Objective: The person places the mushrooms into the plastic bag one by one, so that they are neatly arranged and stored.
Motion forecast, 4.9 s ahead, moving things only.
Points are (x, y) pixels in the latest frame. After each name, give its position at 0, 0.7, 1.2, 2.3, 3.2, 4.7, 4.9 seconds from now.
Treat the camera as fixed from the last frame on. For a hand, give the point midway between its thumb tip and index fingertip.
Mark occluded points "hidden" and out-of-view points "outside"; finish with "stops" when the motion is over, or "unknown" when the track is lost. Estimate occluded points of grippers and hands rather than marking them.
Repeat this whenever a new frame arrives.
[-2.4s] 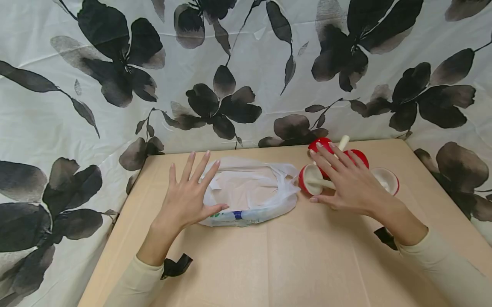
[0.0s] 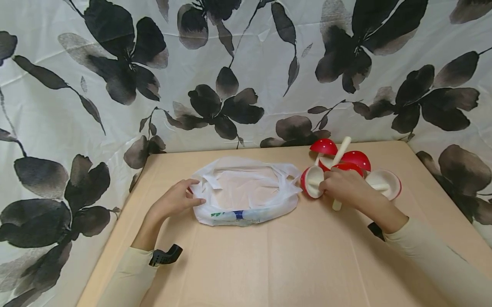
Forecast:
red-capped toy mushroom: (314, 182) (313, 179) (313, 174) (298, 163) (283, 162) (236, 166) (230, 167)
right hand: (325, 197) (319, 188) (315, 183) (302, 171) (285, 169) (236, 174) (229, 176)

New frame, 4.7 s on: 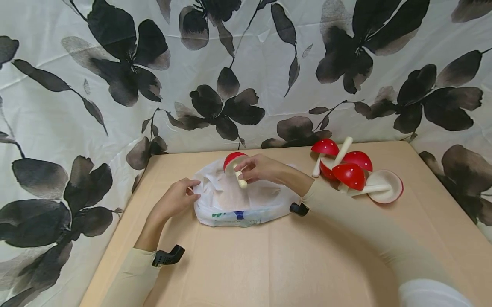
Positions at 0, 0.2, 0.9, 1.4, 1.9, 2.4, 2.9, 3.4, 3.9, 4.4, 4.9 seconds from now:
red-capped toy mushroom: (237, 167) (231, 169) (218, 171) (217, 177) stops
right hand: (236, 175) (229, 177) (214, 182) (212, 189) (218, 194) (232, 186) (253, 179) (280, 173) (305, 168) (322, 163) (338, 157)

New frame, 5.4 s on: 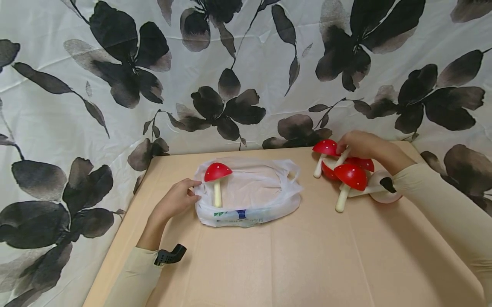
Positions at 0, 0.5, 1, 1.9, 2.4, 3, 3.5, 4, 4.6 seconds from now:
red-capped toy mushroom: (336, 165) (335, 155) (336, 147) (310, 146) (302, 141) (298, 142) (299, 134) (299, 127) (298, 126)
right hand: (343, 157) (345, 155) (339, 154) (330, 155) (328, 149) (321, 152) (320, 144) (318, 141) (313, 142)

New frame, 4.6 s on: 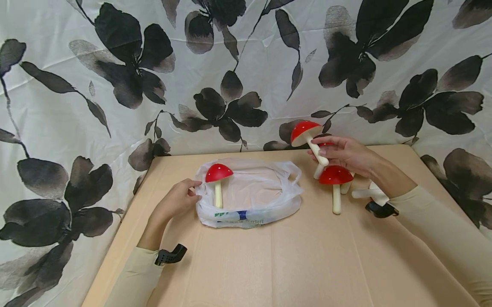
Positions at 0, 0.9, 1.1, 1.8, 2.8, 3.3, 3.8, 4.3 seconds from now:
red-capped toy mushroom: (309, 140) (294, 147) (288, 149) (274, 150) (255, 158) (252, 161) (250, 163) (245, 164)
right hand: (316, 146) (302, 154) (296, 156) (280, 158) (258, 166) (253, 169) (249, 172) (243, 174)

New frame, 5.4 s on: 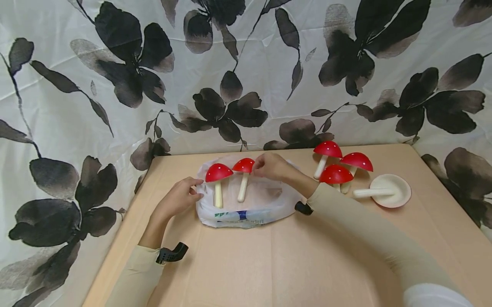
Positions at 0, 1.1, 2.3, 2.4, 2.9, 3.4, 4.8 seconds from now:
right hand: (252, 174) (245, 168) (265, 166) (268, 166) (289, 168) (314, 170) (371, 190)

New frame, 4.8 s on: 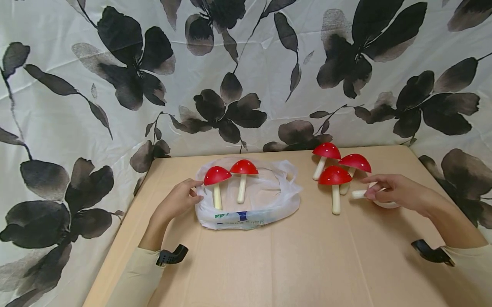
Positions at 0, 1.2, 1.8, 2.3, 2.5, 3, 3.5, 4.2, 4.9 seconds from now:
large red-capped toy mushroom: (382, 193) (382, 192) (389, 173) (381, 151) (375, 147) (356, 145) (329, 153) (290, 159) (271, 168)
right hand: (365, 190) (378, 191) (385, 175) (376, 165) (374, 160) (359, 158) (334, 162) (294, 169) (271, 179)

